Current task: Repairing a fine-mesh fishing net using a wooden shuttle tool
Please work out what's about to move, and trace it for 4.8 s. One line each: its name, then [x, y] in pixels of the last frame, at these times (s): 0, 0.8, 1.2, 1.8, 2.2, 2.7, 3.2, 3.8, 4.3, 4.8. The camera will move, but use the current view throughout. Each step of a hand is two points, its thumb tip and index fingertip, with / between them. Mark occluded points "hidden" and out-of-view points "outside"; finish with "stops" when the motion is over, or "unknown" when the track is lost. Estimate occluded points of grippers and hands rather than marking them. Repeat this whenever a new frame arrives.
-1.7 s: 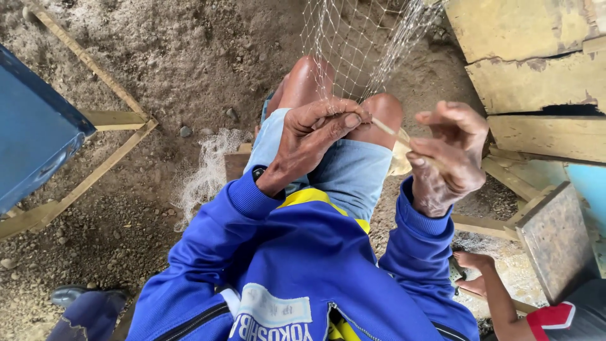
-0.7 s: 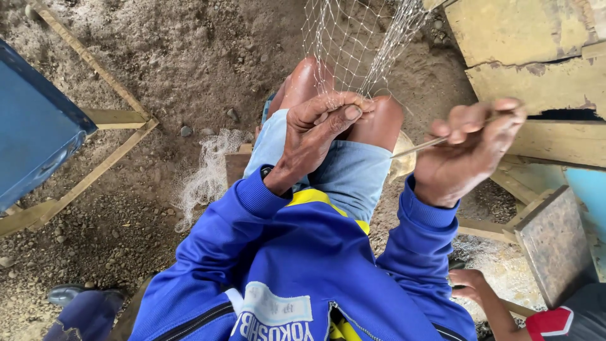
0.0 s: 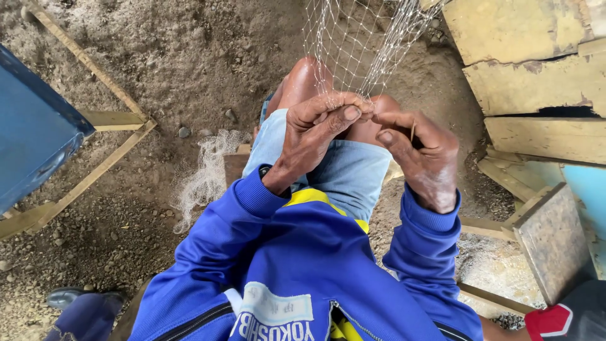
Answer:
wooden netting shuttle: [412, 134] [429, 132] [429, 131] [430, 139] [417, 159] [416, 153] [400, 135] [400, 135] [398, 136] [395, 157]
white fine-mesh fishing net: [360, 45] [359, 47] [358, 47] [358, 48] [364, 37] [361, 25] [371, 2] outside [374, 1] [370, 18]
left hand: [359, 109]/[362, 99] [352, 111]/[356, 102] [347, 110]/[353, 103] [340, 108]/[347, 102] [356, 95]/[364, 88] [363, 78]/[368, 79] [353, 60]/[366, 59] [356, 61]/[369, 61] [357, 61]/[368, 63] [348, 76]/[358, 72]
right hand: [381, 126]/[382, 113] [417, 112]/[406, 111] [418, 114]/[410, 112] [419, 123]/[410, 121] [389, 144]/[385, 135] [398, 140]/[387, 127] [413, 111]/[407, 96] [414, 115]/[411, 100] [412, 115]/[411, 103] [391, 148]/[379, 135]

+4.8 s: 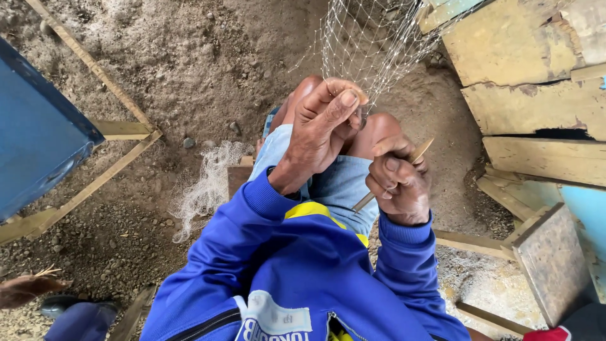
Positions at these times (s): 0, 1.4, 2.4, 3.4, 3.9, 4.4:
wooden netting shuttle: [394, 174] [396, 177] [388, 157] [398, 196] [400, 194] [374, 188]
white fine-mesh fishing net: [371, 45] [373, 69] [382, 77] [383, 84] [383, 85] [398, 94]
left hand: [350, 97]/[359, 93] [357, 131]/[356, 129] [363, 145]/[361, 145] [367, 147]/[366, 145] [366, 146]/[366, 147] [365, 155]/[365, 152]
right hand: [390, 165]/[379, 152] [385, 157]/[373, 149] [372, 130]/[370, 132] [387, 186]/[381, 180] [390, 184]/[381, 180] [361, 180]/[353, 176]

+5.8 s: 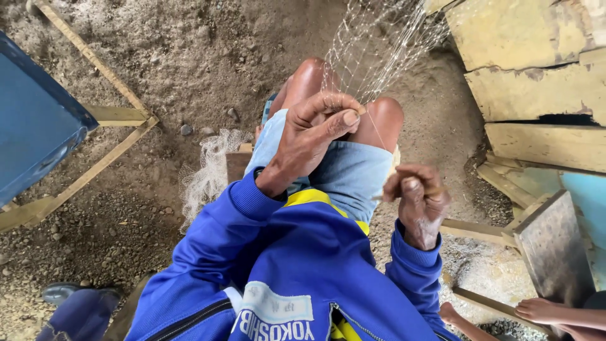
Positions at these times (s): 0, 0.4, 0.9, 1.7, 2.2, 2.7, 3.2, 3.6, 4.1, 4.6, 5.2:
wooden netting shuttle: [402, 193] [455, 229] [374, 233] [404, 112] [399, 86] [389, 87] [378, 116] [364, 191] [415, 236] [463, 262] [409, 166]
white fine-mesh fishing net: [381, 49] [382, 49] [390, 50] [396, 54] [390, 58] [397, 62] [394, 60] [383, 53] [381, 55] [381, 58] [386, 46]
left hand: [356, 114]/[360, 103] [354, 118]/[359, 113] [356, 123]/[361, 126] [354, 129]/[359, 131] [355, 134]/[359, 138] [362, 141]/[364, 144] [373, 130]/[373, 138] [359, 123]/[365, 123] [362, 126]/[366, 124] [360, 126]/[357, 135] [370, 107]/[375, 104]
right hand: [417, 180]/[401, 168] [450, 239]/[449, 233] [366, 242]/[355, 224] [396, 109]/[392, 112] [389, 101]/[384, 103] [391, 117]/[385, 111] [368, 145]/[368, 133] [349, 231]/[348, 239] [450, 274]/[443, 259] [567, 311]/[495, 269] [394, 162]/[395, 148]

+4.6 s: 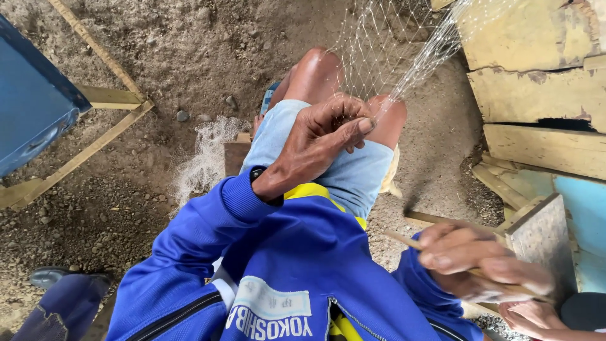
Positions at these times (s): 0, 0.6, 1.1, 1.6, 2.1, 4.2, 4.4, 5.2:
wooden netting shuttle: [466, 267] [413, 165] [402, 166] [398, 172] [400, 171] [424, 197] [402, 195] [406, 183]
white fine-mesh fishing net: [396, 52] [401, 40] [403, 39] [408, 42] [419, 44] [365, 52] [369, 49] [377, 53]
left hand: [369, 123]/[364, 133] [380, 104]/[384, 100] [375, 90]/[381, 87] [387, 100]/[386, 101] [402, 108]/[404, 102] [339, 94]/[355, 94] [366, 73]/[375, 72] [373, 64]/[395, 58]
right hand: [569, 321]/[500, 277] [399, 161]/[399, 147] [389, 153]/[384, 139] [386, 159]/[379, 147] [387, 159]/[381, 147] [433, 178]/[425, 167] [406, 188]/[398, 168] [407, 191]/[400, 167]

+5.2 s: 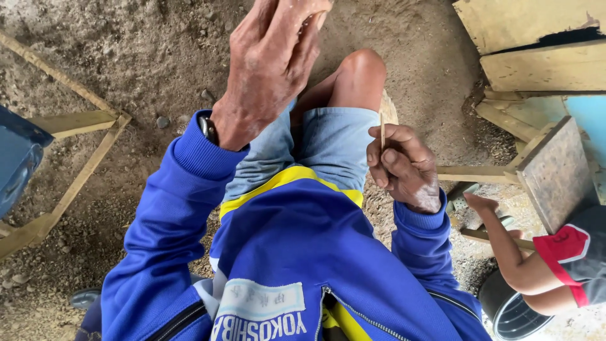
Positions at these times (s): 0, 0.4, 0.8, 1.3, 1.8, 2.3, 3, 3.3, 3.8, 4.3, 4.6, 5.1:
wooden netting shuttle: [383, 147] [382, 153] [371, 142] [378, 140] [366, 142] [384, 146] [257, 238] [145, 173] [292, 112] [390, 71] [383, 67] [355, 78]
white fine-mesh fishing net: [308, 6] [307, 15] [323, 21] [325, 25] [334, 29] [313, 5] [319, 6] [323, 4] outside outside stops
left hand: [309, 20]/[328, 7] [312, 14]/[327, 13] [330, 32]/[334, 19] [328, 50]/[334, 36] [333, 70]/[346, 53] [316, 63]/[322, 53] [314, 87]/[311, 82] [293, 108]/[307, 90] [305, 99]/[306, 96] [328, 106]/[323, 106] [326, 106]/[322, 104] [332, 106]/[327, 110]
right hand: [385, 156]/[374, 131] [384, 153]/[369, 129] [374, 146]/[363, 134] [379, 142]/[375, 132] [356, 136]/[367, 146] [371, 141]/[370, 134] [270, 239]/[251, 217] [194, 191]/[159, 156] [329, 69]/[363, 64] [384, 73]/[380, 72] [379, 68]/[372, 64] [353, 92]/[354, 77]

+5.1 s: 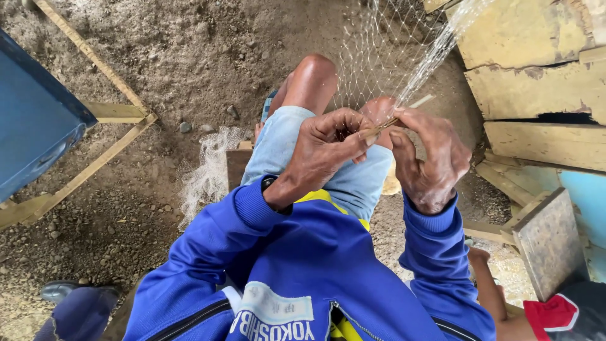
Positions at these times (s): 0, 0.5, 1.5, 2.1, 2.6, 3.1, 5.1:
wooden netting shuttle: [396, 118] [403, 223] [472, 164] [569, 233] [453, 243] [359, 243] [562, 116]
white fine-mesh fishing net: [398, 55] [395, 50] [387, 59] [376, 57] [383, 64] [386, 70] [389, 60]
left hand: [373, 138]/[368, 140] [372, 120]/[370, 123] [369, 128]/[368, 130] [365, 127]/[364, 127] [371, 130]/[372, 127] [369, 135]/[373, 131] [372, 136]/[364, 144]
right hand: [392, 130]/[396, 117] [427, 213]/[414, 199] [476, 172]/[465, 155] [594, 271]/[584, 287] [458, 237]/[452, 217] [364, 252]/[356, 234] [568, 81]/[537, 80]

